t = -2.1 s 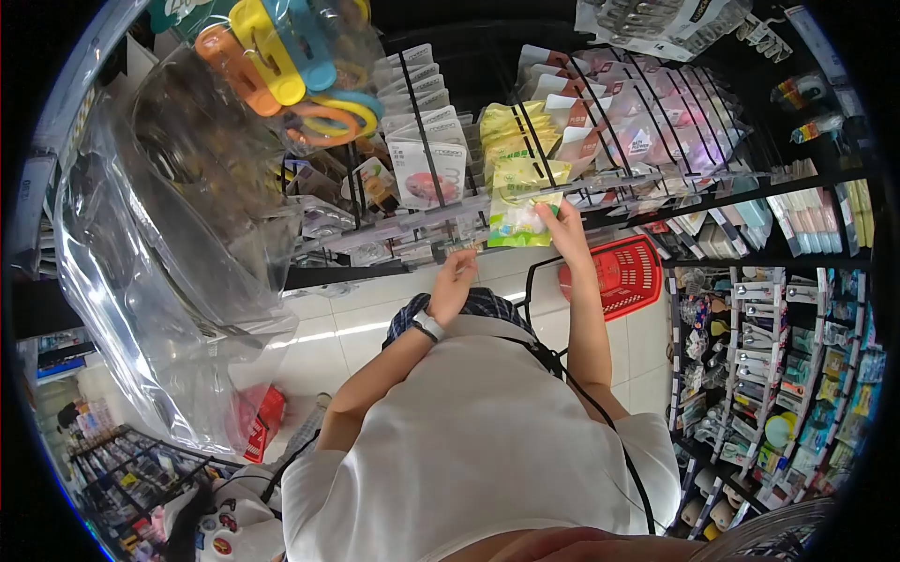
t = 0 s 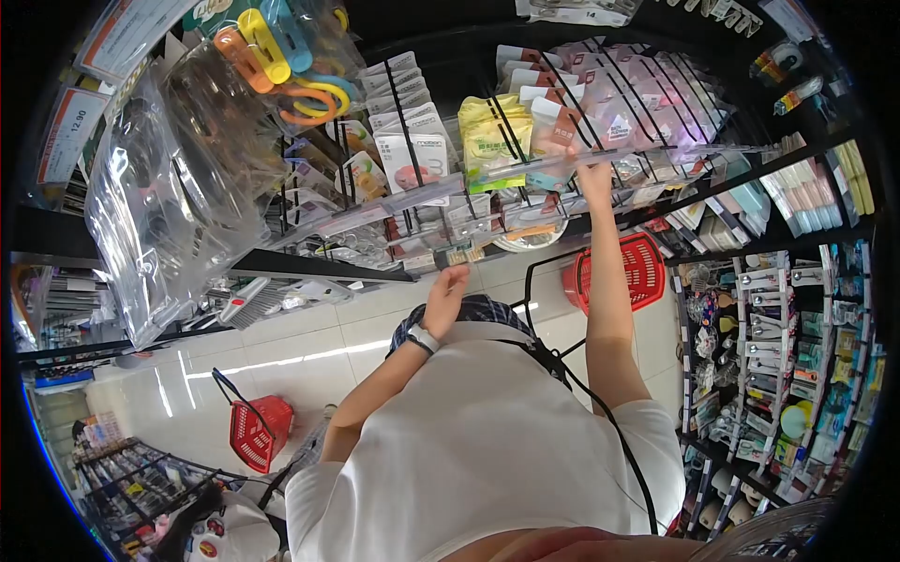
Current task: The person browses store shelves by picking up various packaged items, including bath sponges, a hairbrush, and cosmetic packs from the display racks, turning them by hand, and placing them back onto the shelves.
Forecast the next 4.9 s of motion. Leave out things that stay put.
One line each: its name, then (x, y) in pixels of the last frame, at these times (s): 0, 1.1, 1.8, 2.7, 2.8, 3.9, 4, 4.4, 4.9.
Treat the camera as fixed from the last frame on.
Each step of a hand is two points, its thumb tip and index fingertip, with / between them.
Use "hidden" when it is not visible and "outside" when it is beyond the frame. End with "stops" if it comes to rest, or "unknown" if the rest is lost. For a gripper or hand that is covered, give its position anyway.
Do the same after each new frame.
pink sponge in blue pouch with brown stripe: (554, 152) (552, 150) (554, 153) (556, 239) (553, 248) (401, 278) (384, 285) (352, 311) (391, 296)
left hand: (465, 278)/(467, 270) (467, 275)/(470, 268) (463, 270)/(466, 262) (537, 272)/(533, 239) (534, 283)/(532, 251) (403, 324)/(396, 293) (386, 330)/(382, 300) (365, 346)/(363, 322) (395, 332)/(391, 306)
right hand: (571, 150)/(580, 149) (565, 143)/(579, 139) (576, 146)/(576, 147) (589, 213)/(577, 210) (586, 224)/(572, 222) (463, 262)/(446, 268) (448, 269)/(433, 277) (418, 311)/(411, 322) (426, 341)/(425, 324)

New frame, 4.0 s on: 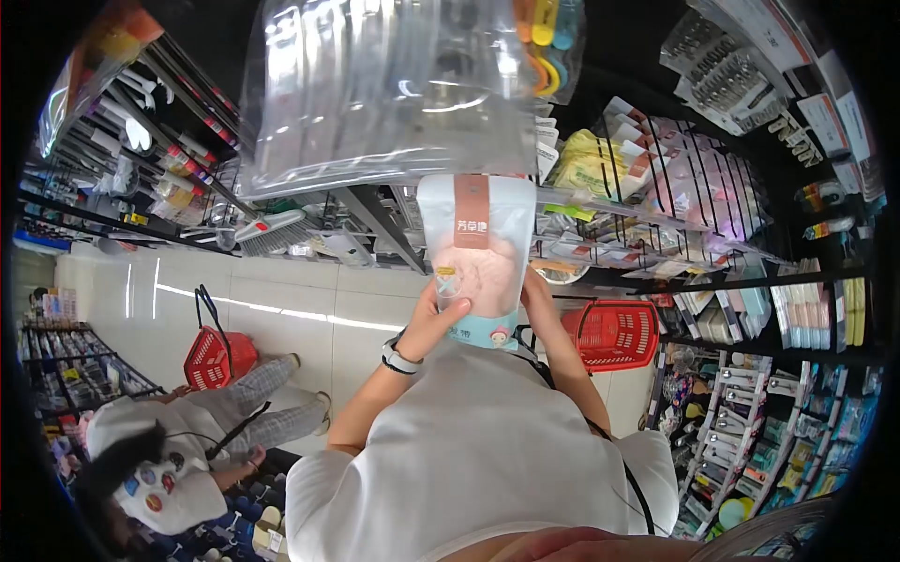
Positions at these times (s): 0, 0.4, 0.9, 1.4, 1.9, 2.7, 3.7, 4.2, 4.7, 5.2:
pink sponge in blue pouch with brown stripe: (475, 260) (435, 272) (479, 272) (584, 275) (633, 263) (646, 243) (648, 243) (645, 237) (643, 229) (642, 220)
left hand: (467, 302)/(466, 272) (432, 311)/(432, 288) (468, 307)/(469, 281) (562, 315)/(558, 282) (612, 289)/(602, 266) (639, 268)/(632, 248) (642, 268)/(635, 248) (638, 264)/(629, 243) (633, 254)/(619, 231) (617, 248)/(607, 222)
right hand: (527, 268)/(505, 270) (491, 295)/(475, 304) (488, 325)/(487, 310) (551, 328)/(552, 298) (616, 321)/(616, 303) (645, 264)/(640, 259) (646, 261)/(643, 258) (645, 257)/(643, 256) (647, 249)/(650, 243) (646, 235)/(646, 234)

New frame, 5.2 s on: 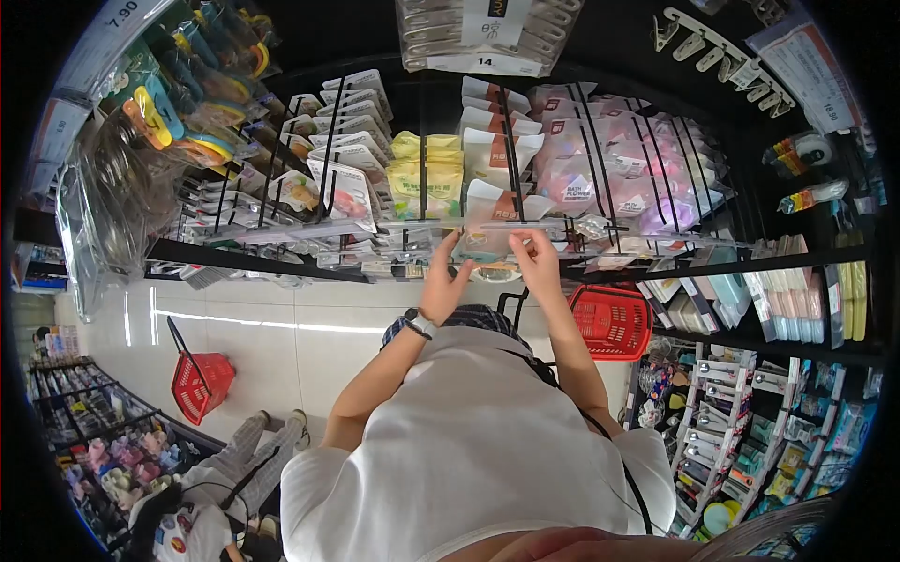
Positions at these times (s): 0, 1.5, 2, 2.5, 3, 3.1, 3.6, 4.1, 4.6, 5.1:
pink sponge in blue pouch with brown stripe: (496, 225) (495, 180) stops
pink Bath Flower sponge pack: (570, 180) (570, 180) (568, 183) (566, 185) (576, 193) (577, 195) (579, 227) (575, 250) (570, 259) (558, 279)
left hand: (470, 263)/(454, 233) (440, 271)/(441, 260) (541, 240)/(535, 213) (549, 236)/(540, 222) (557, 252)/(551, 225) (557, 261)/(552, 231) (563, 315)/(569, 270) (551, 344)/(566, 300) (540, 347)/(553, 305) (529, 329)/(520, 279)
right hand: (512, 241)/(516, 238) (584, 208)/(596, 202) (585, 202)/(593, 197) (577, 216)/(578, 216) (592, 231)/(590, 228) (590, 237)/(590, 231) (583, 268)/(593, 253) (585, 289)/(591, 269) (576, 293)/(585, 270) (569, 303)/(576, 283)

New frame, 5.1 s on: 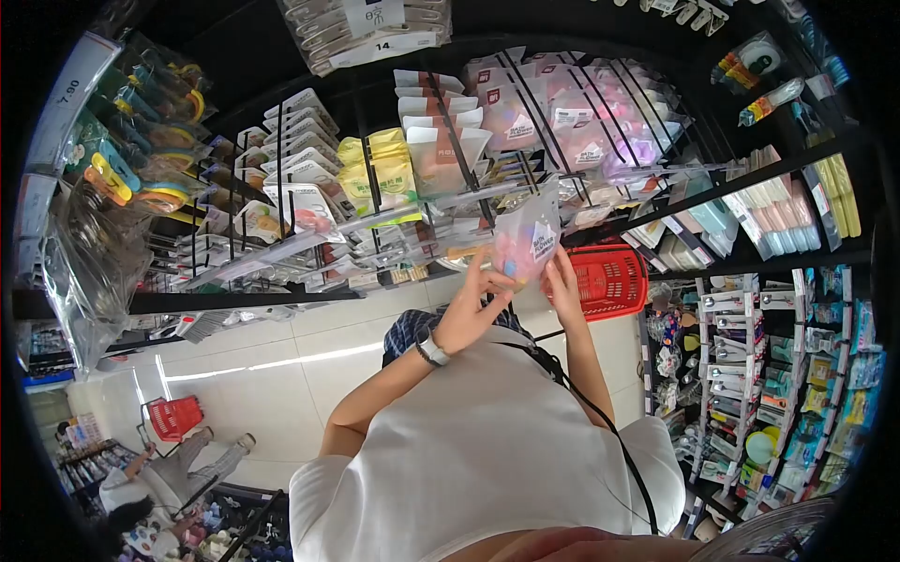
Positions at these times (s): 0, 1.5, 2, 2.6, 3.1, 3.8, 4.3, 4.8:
pink Bath Flower sponge pack: (527, 240) (510, 267) (488, 275) (476, 293) (523, 260) (549, 206) (547, 197) (546, 186)
left hand: (509, 296)/(488, 249) (504, 289)/(487, 250) (474, 297)/(459, 243) (461, 273)/(470, 261) (519, 232)/(517, 230) (541, 188)/(538, 184) (536, 183)/(531, 178) (535, 163)/(530, 163)
right hand: (547, 263)/(550, 242) (549, 267)/(548, 253) (526, 252)/(521, 248) (508, 268)/(506, 272) (558, 233)/(563, 227) (572, 190)/(574, 164) (560, 177)/(568, 162) (558, 178)/(564, 154)

